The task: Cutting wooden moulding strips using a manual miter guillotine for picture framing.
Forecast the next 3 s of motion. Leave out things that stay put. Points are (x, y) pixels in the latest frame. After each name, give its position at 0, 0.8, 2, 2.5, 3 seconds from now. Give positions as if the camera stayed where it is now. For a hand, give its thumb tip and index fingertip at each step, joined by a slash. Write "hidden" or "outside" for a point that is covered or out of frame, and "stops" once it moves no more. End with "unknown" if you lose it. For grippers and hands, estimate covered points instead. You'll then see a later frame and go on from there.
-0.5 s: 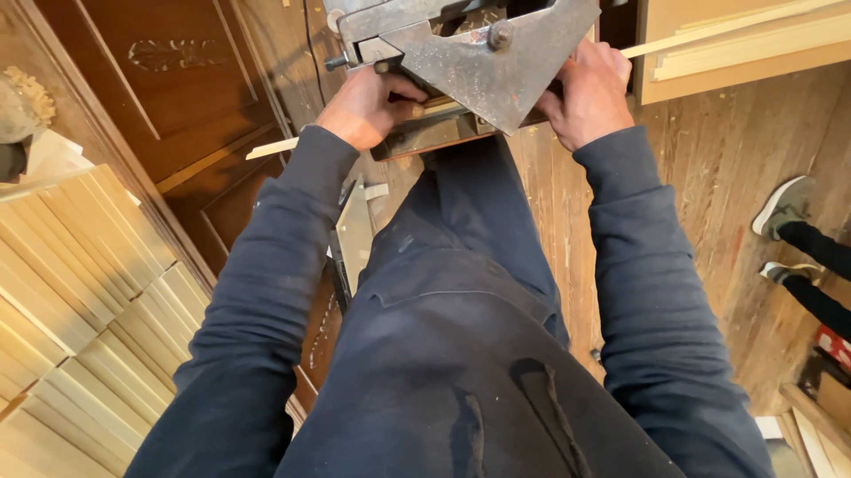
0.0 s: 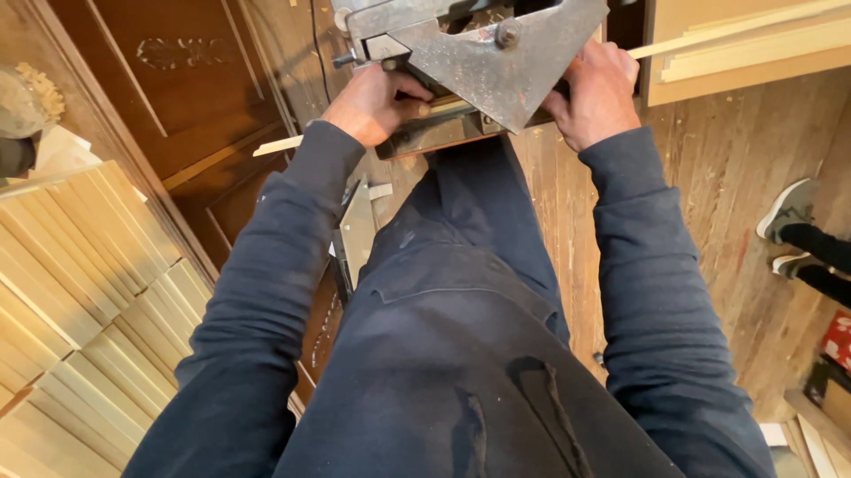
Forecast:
right hand: (545, 97)/(544, 69) (551, 96)/(549, 70) (555, 92)/(549, 72) (559, 92)/(555, 66) (558, 82)/(553, 49)

